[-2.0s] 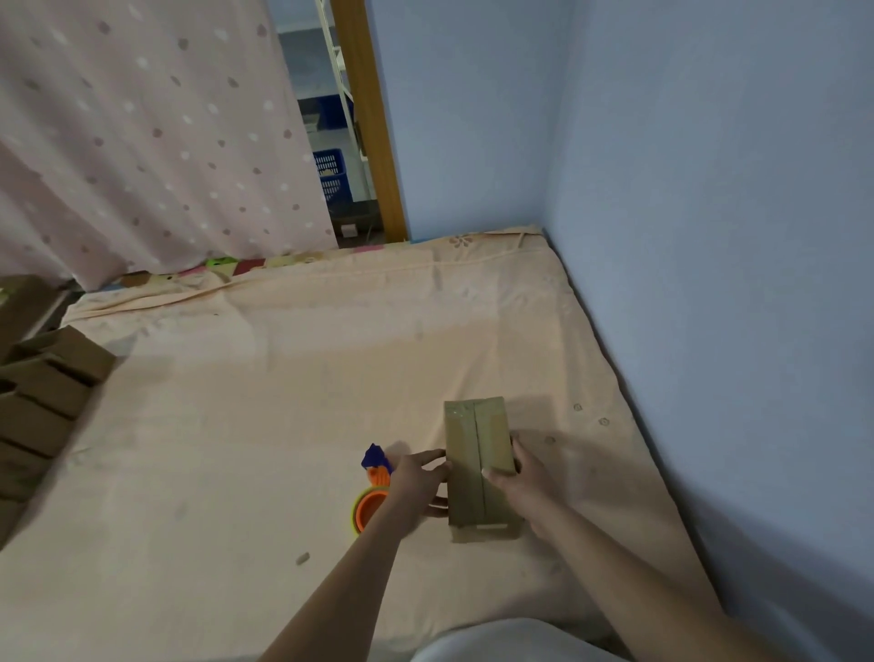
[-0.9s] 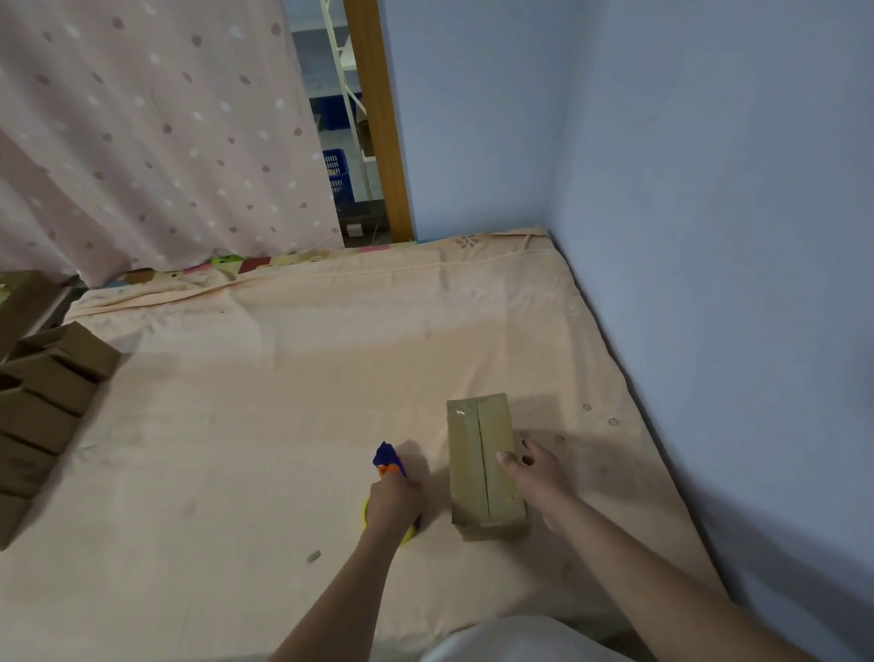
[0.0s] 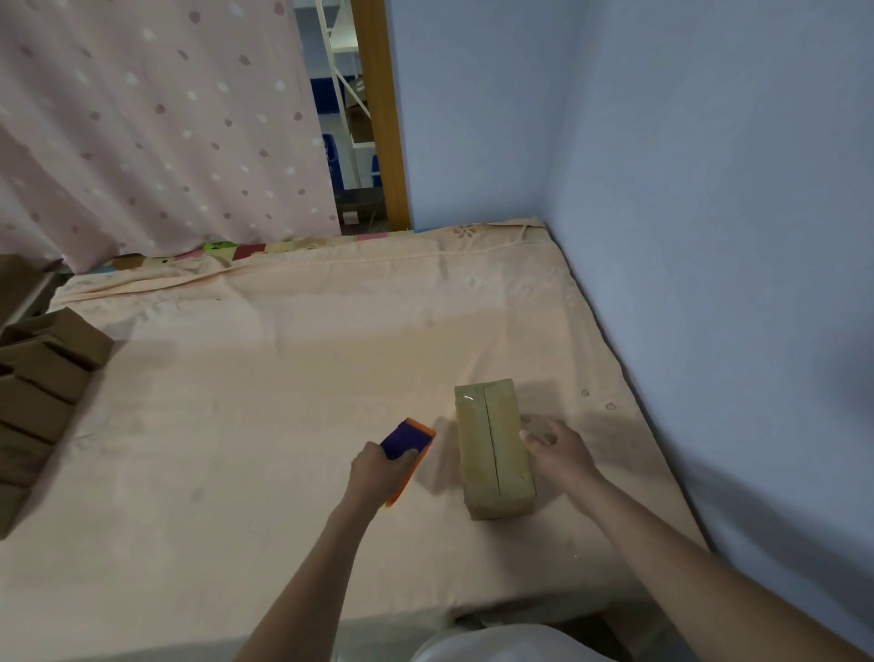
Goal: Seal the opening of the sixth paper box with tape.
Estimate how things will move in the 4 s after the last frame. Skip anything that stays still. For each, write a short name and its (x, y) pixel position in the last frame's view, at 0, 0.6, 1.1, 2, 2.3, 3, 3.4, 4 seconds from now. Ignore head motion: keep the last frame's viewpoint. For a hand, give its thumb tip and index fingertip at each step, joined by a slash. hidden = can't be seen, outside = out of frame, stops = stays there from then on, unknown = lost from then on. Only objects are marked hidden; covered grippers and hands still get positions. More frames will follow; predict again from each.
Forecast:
blue and orange tape dispenser: (402, 456) (428, 449) (438, 454) (427, 480) (424, 493) (427, 500) (429, 504) (438, 506)
left hand: (410, 450)/(391, 459) (418, 478)/(406, 439) (426, 478)/(423, 415) (410, 503)/(425, 463) (399, 519)/(420, 479) (405, 520)/(424, 481) (409, 525)/(428, 486) (420, 528)/(438, 495)
right hand: (522, 428)/(542, 415) (478, 412)/(470, 422) (489, 445)/(478, 444) (502, 470)/(499, 469) (523, 482)/(524, 482) (537, 471)/(545, 478) (542, 486)/(550, 491) (548, 490)/(553, 496)

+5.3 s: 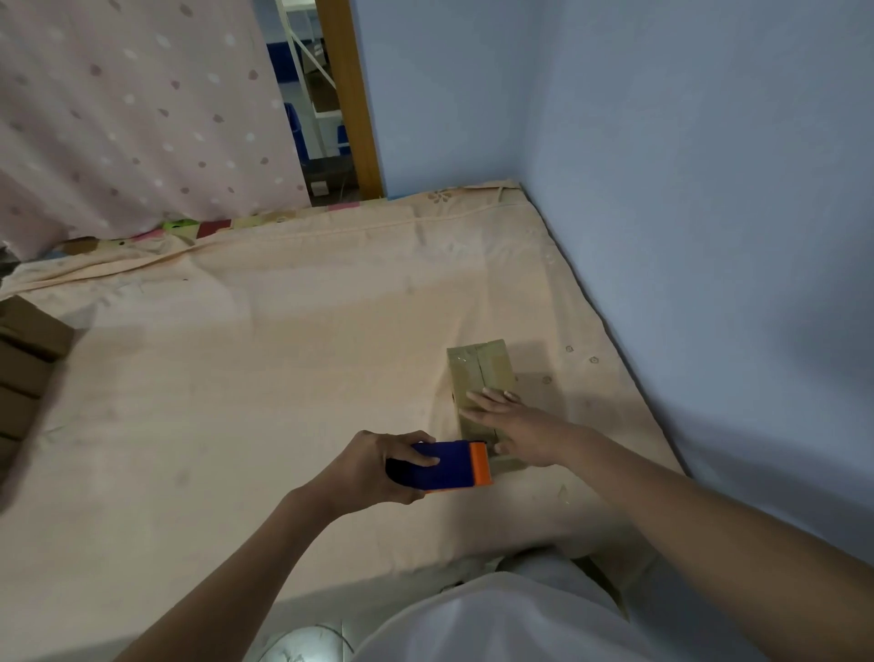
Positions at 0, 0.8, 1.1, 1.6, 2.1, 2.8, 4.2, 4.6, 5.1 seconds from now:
blue and orange tape dispenser: (436, 465) (437, 459) (420, 458) (415, 459) (408, 458) (392, 456) (380, 456) stops
left hand: (422, 492)/(436, 462) (421, 488)/(437, 456) (400, 486)/(418, 455) (402, 485)/(418, 457) (389, 485)/(409, 456) (378, 471)/(401, 453) (440, 464)/(454, 468) (462, 465)/(462, 467) (469, 460)/(452, 466)
right hand: (498, 443)/(463, 404) (491, 444)/(457, 411) (493, 447)/(459, 412) (470, 447)/(454, 408) stops

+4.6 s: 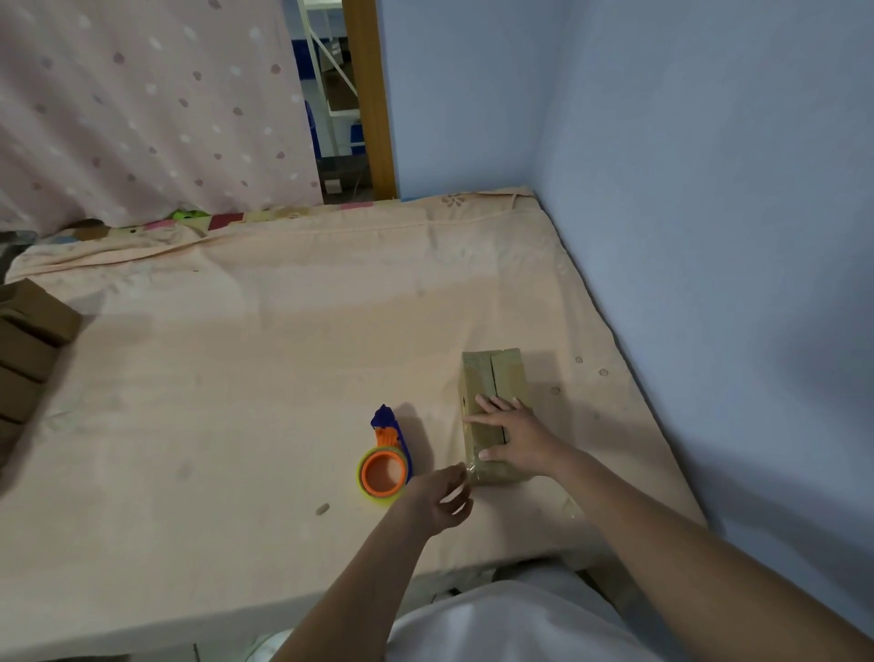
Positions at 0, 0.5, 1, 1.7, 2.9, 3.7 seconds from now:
left hand: (470, 473)/(470, 474) (478, 468)/(459, 473) (459, 439)/(472, 463) (461, 460)/(479, 440) (482, 462)/(487, 450) (485, 467)/(484, 460)
right hand: (479, 454)/(462, 414) (475, 455)/(460, 415) (488, 448)/(463, 415) (551, 451)/(527, 430) (545, 454)/(527, 434) (549, 467)/(525, 423)

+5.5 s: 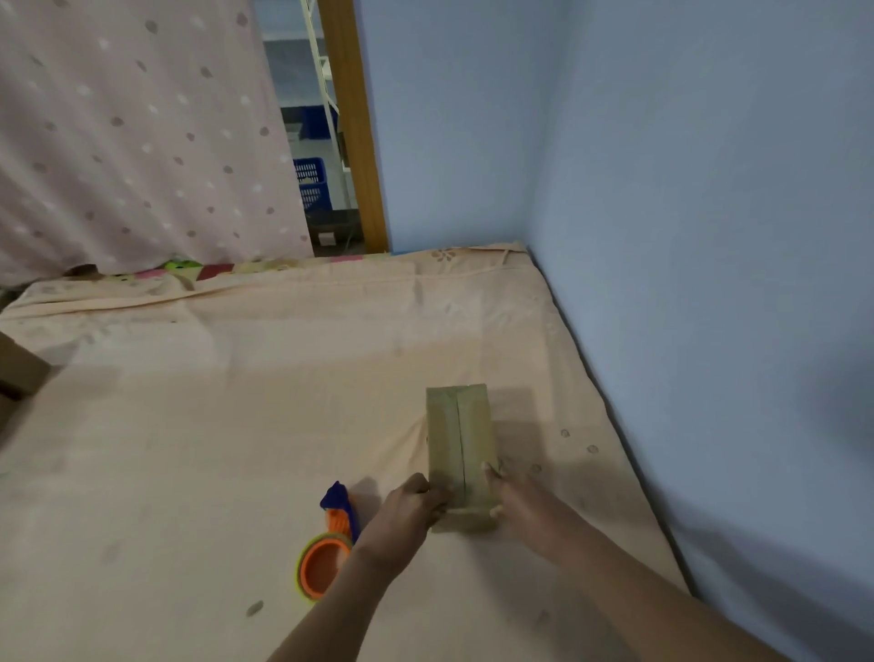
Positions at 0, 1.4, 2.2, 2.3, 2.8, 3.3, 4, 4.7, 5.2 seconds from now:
small brown cardboard box: (462, 457) (460, 463) (469, 499) (461, 481) (468, 518) (471, 510) (490, 517) stops
left hand: (441, 509)/(453, 490) (426, 449)/(431, 456) (429, 459)/(435, 494) (441, 464)/(432, 480) (472, 519)/(434, 498) (417, 508)/(407, 522) (452, 477)/(419, 479) (432, 484)/(427, 493) (422, 486)/(414, 500)
right hand: (498, 502)/(483, 455) (508, 428)/(482, 451) (497, 463)/(481, 483) (494, 465)/(478, 478) (466, 491)/(487, 491) (532, 479)/(538, 476) (500, 468)/(507, 435) (541, 492)/(556, 489) (552, 480)/(545, 490)

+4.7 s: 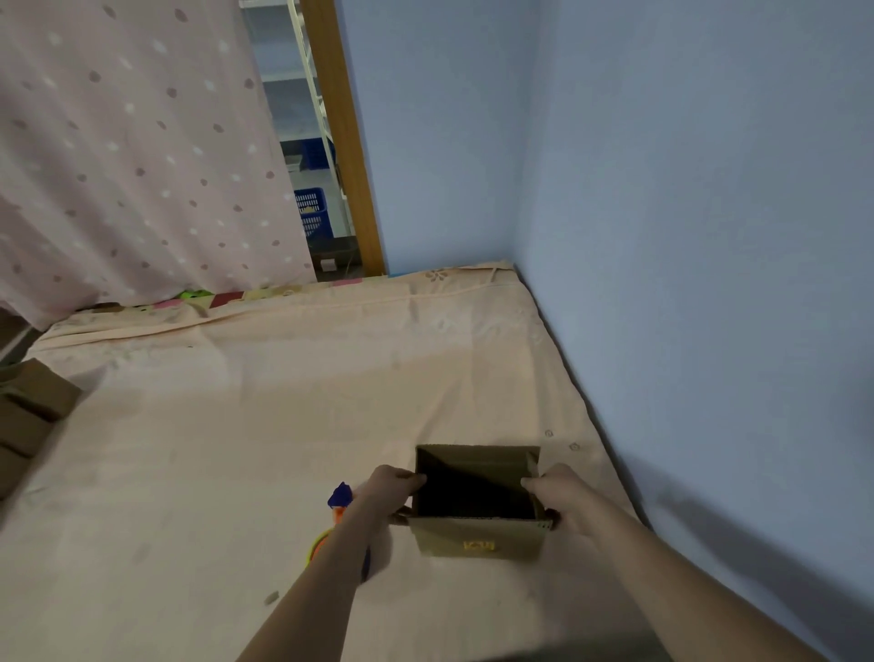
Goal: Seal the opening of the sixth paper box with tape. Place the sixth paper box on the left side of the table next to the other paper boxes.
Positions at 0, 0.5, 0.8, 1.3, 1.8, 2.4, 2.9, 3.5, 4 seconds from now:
small brown cardboard box: (478, 501) (478, 503) (477, 503) (468, 492) (385, 508) outside outside outside outside
left hand: (424, 478)/(420, 487) (415, 479)/(409, 494) (414, 478)/(414, 491) (399, 465)/(403, 476) (300, 496)/(316, 499) outside outside outside outside
right hand: (521, 481)/(535, 480) (528, 469)/(525, 480) (537, 471)/(522, 482) (521, 453)/(513, 465) (443, 454)/(440, 469) (143, 580)/(150, 590) outside outside outside

